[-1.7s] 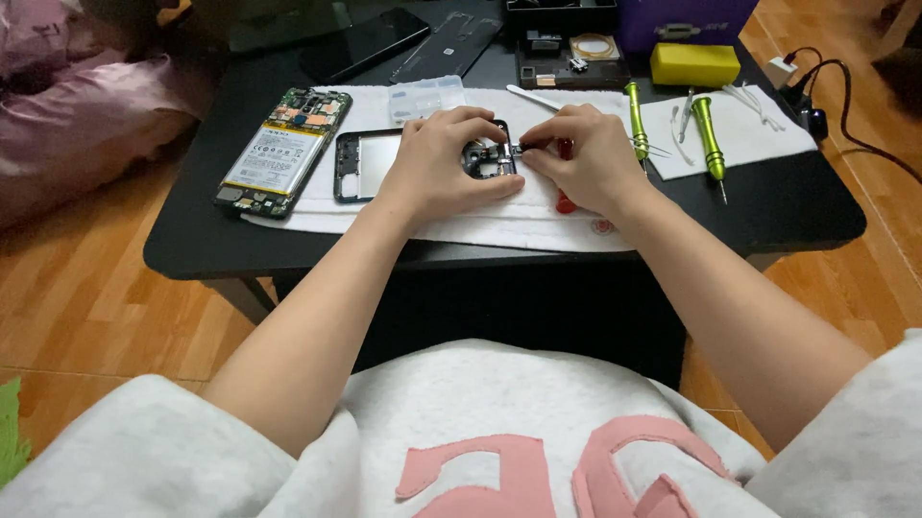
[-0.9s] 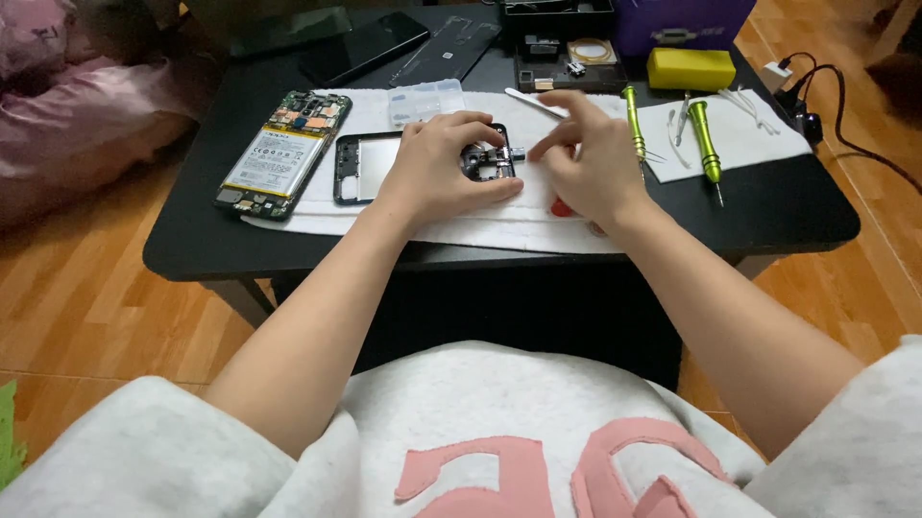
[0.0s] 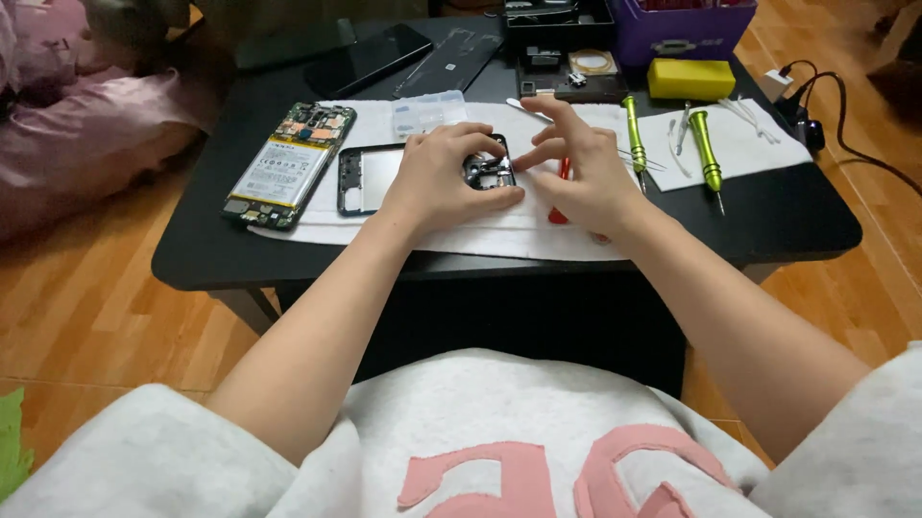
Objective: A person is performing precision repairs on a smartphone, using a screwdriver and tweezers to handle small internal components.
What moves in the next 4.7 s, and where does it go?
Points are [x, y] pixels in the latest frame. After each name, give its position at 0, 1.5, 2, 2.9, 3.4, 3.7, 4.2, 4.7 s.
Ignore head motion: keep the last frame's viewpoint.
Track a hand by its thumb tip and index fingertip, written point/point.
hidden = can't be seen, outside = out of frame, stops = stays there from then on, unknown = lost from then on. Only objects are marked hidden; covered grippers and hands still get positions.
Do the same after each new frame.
black phone mid-frame: [425, 176] [440, 192] [456, 183] stops
small silver metal bracket: [490, 168] [503, 155] [516, 155] [512, 175] [511, 167] [507, 164] [498, 168] [496, 163]
left hand: [520, 193]/[507, 161] [529, 154]/[508, 140] [500, 154]/[516, 146] [499, 175]/[510, 157] [515, 182]/[516, 173] [510, 171]/[512, 172] [501, 149]/[503, 171] [501, 153]/[504, 177]
right hand: [537, 174]/[522, 104] [568, 57]/[579, 54] [531, 144]/[527, 158] [526, 182]/[519, 160] [519, 169]/[513, 157] [514, 173]/[503, 157] [509, 176]/[509, 161] [493, 182]/[499, 155]

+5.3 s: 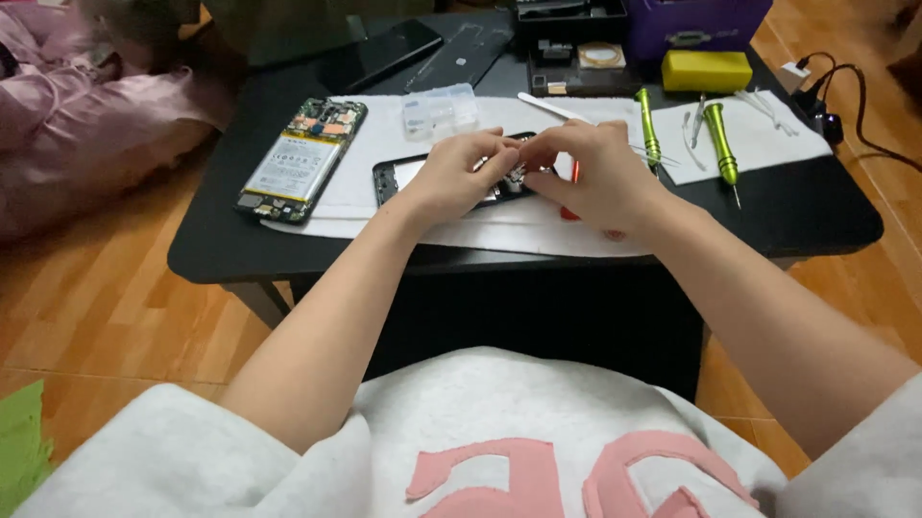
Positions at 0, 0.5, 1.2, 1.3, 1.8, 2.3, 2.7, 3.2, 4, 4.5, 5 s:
left hand: [524, 153]/[520, 173] [500, 144]/[518, 158] [475, 159]/[512, 153] [476, 158]/[512, 152] [467, 160]/[510, 157] [479, 159]/[513, 155] [483, 161]/[513, 156] [485, 161]/[514, 156] [492, 164]/[513, 156] stops
right hand: [530, 177]/[521, 160] [526, 176]/[530, 162] [545, 184]/[539, 176] [548, 185]/[541, 164] [535, 181]/[533, 171] [541, 192]/[531, 176] [533, 190]/[533, 176] [538, 177]/[532, 165] stops

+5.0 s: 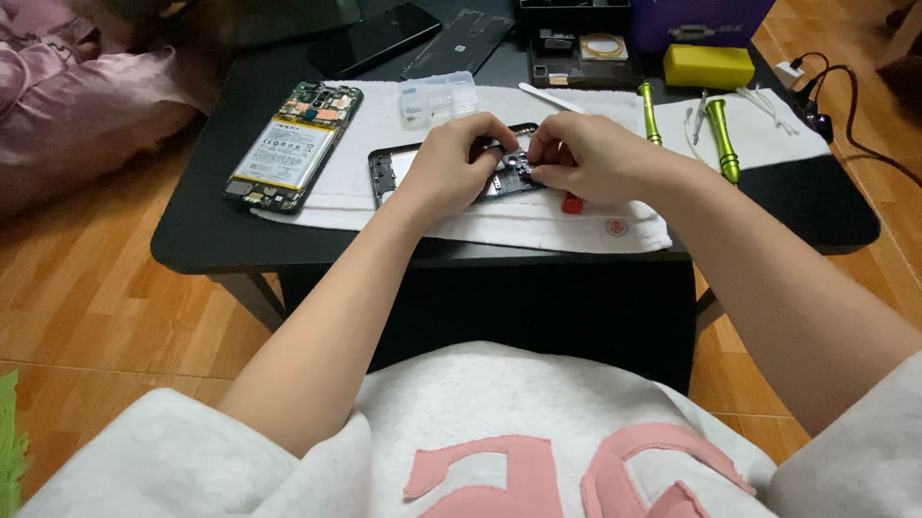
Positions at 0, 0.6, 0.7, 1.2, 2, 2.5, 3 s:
left hand: [494, 155]/[516, 145] [495, 154]/[515, 145] [494, 153]/[516, 142] [495, 155]/[515, 145] [502, 153]/[518, 149] [518, 159]/[519, 147] [521, 162]/[520, 142]
right hand: [538, 174]/[537, 161] [536, 173]/[536, 162] [535, 173]/[535, 162] [534, 174]/[534, 162] [531, 173]/[531, 170] [567, 161]/[542, 137] [557, 168]/[527, 144]

